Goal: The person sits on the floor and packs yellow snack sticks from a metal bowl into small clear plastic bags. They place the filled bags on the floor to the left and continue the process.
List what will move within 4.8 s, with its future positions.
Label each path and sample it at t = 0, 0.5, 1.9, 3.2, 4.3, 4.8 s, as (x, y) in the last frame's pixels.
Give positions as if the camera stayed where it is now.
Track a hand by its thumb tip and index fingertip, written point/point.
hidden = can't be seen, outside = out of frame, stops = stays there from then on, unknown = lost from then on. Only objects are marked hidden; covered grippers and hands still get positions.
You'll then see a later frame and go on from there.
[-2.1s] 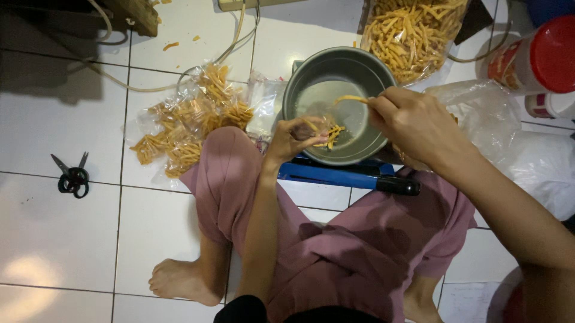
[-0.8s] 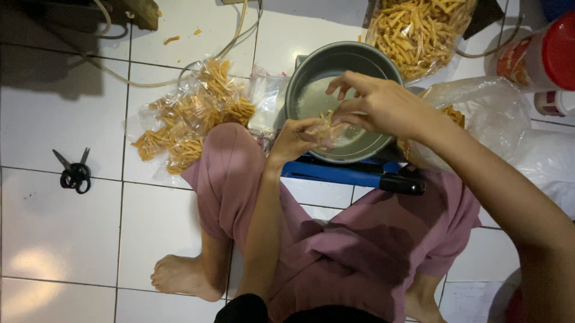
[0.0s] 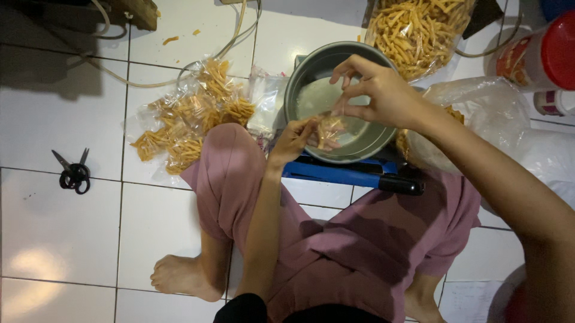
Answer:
small clear plastic bag: (329, 128) (325, 126) (303, 115) (313, 120) stops
left hand: (316, 125)/(325, 136) (310, 120)/(327, 106) (319, 122)/(311, 97) (328, 127)/(323, 118) (321, 133)/(320, 114) (322, 135)/(318, 114)
right hand: (337, 113)/(337, 108) (356, 127)/(338, 112) (334, 116)/(338, 105) (326, 93)/(325, 86) (348, 85)/(350, 79) (328, 109)/(334, 105)

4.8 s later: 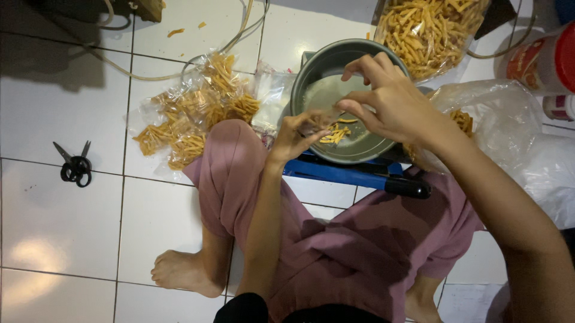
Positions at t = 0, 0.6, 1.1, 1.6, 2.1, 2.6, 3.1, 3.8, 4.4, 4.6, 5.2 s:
small clear plastic bag: (321, 119) (320, 120) (312, 112) (316, 117) (324, 128) (325, 136) (323, 129) (325, 112) (326, 124) (326, 122) (330, 127)
long yellow snack stick: (347, 120) (346, 120) (346, 120) (367, 77) hidden hidden hidden hidden hidden hidden hidden
left hand: (329, 134)/(326, 113) (319, 124)/(327, 117) (331, 122)/(323, 117) (327, 131)/(325, 108) (330, 144)/(332, 116) (337, 145)/(328, 143) (339, 143)/(332, 142) (325, 122)/(324, 111) (336, 129)/(333, 121) (336, 126)/(334, 115) (330, 122)/(329, 124)
right hand: (339, 109)/(345, 104) (331, 129)/(332, 121) (356, 125)/(358, 115) (388, 82)/(379, 76) (342, 118)/(343, 112) (328, 127)/(330, 124) (335, 118)/(331, 116) (341, 107)/(340, 102) (338, 123)/(341, 117) (339, 121)/(343, 116) (332, 124)/(337, 123)

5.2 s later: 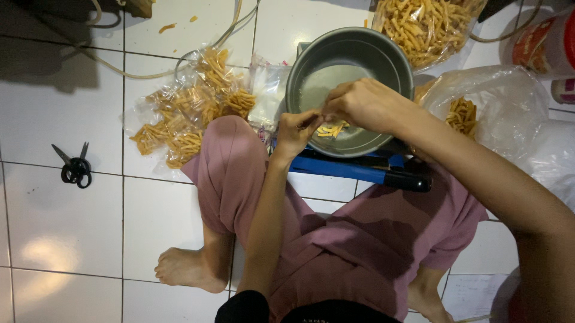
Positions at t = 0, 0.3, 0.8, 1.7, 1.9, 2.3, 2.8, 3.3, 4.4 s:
small clear plastic bag: (325, 121) (326, 120) (330, 121) (318, 117) (320, 113) (309, 104) (308, 101) (315, 103) (313, 105)
left hand: (325, 116)/(324, 118) (322, 115)/(323, 122) (324, 116)/(325, 117) (327, 122)/(319, 123) (332, 125)/(327, 109) (320, 116)/(312, 101) (321, 113)/(316, 101) (324, 119)/(322, 106) (323, 115)/(318, 106)
right hand: (327, 118)/(332, 117) (326, 115)/(329, 116) (332, 114)/(330, 114) (321, 126)/(321, 115) (347, 84)/(338, 89) (342, 124)/(335, 96) (340, 121)/(344, 116) (358, 84)/(363, 75) (336, 120)/(337, 114)

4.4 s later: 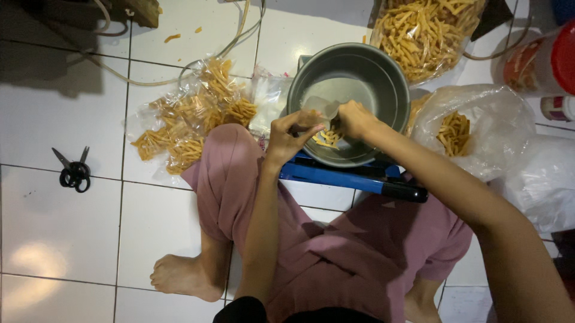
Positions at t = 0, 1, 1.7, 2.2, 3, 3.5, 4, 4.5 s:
yellow snack stick: hidden hidden (362, 110) (324, 116) hidden hidden hidden hidden
curved yellow snack stick: hidden hidden hidden hidden hidden (335, 112) (347, 67) hidden
right hand: (336, 130)/(336, 124) (339, 131)/(341, 126) (381, 115)/(374, 107) (329, 117)/(326, 108) (314, 128)/(311, 103) (352, 96)/(352, 94) (347, 77)/(353, 72) (324, 125)/(322, 106)

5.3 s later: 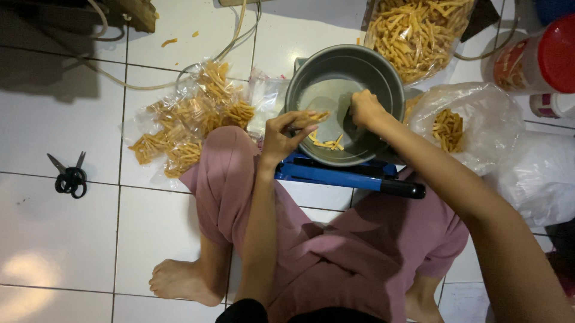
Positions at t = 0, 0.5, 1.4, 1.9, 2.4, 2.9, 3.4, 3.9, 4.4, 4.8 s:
pinch of yellow snack sticks: (334, 144) (334, 144) (334, 144) (334, 144) (334, 144) (335, 127) (335, 98) hidden hidden hidden
right hand: (353, 116)/(355, 114) (367, 77)/(363, 71) (357, 118)/(356, 115) (346, 93)/(344, 85) (347, 111)/(346, 106) (334, 148)/(337, 148) (337, 110)/(339, 104) (323, 106)/(321, 99) (313, 124)/(319, 112) (314, 141)/(318, 137)

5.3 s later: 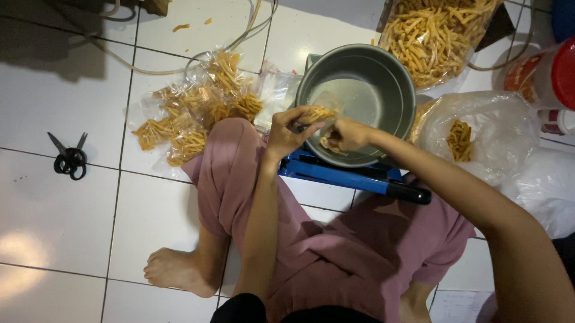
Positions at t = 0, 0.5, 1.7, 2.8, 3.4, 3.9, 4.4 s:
small clear plastic bag: (321, 111) (326, 115) (322, 117) (326, 117) (323, 122) (331, 118) (344, 120)
small bunch of yellow snack sticks: (332, 145) (380, 90) (341, 114) (331, 125) hidden hidden hidden
left hand: (323, 125)/(317, 113) (325, 128)/(320, 113) (326, 126)/(321, 117) (331, 129)/(325, 116) (327, 130)/(323, 121) (336, 118)/(339, 108) (350, 123)/(350, 112)
right hand: (324, 146)/(327, 141) (373, 80)/(366, 84) (339, 101)/(334, 101) (340, 114)/(341, 112) (328, 145)/(333, 120) (349, 127)/(350, 117) (360, 124)/(366, 120)

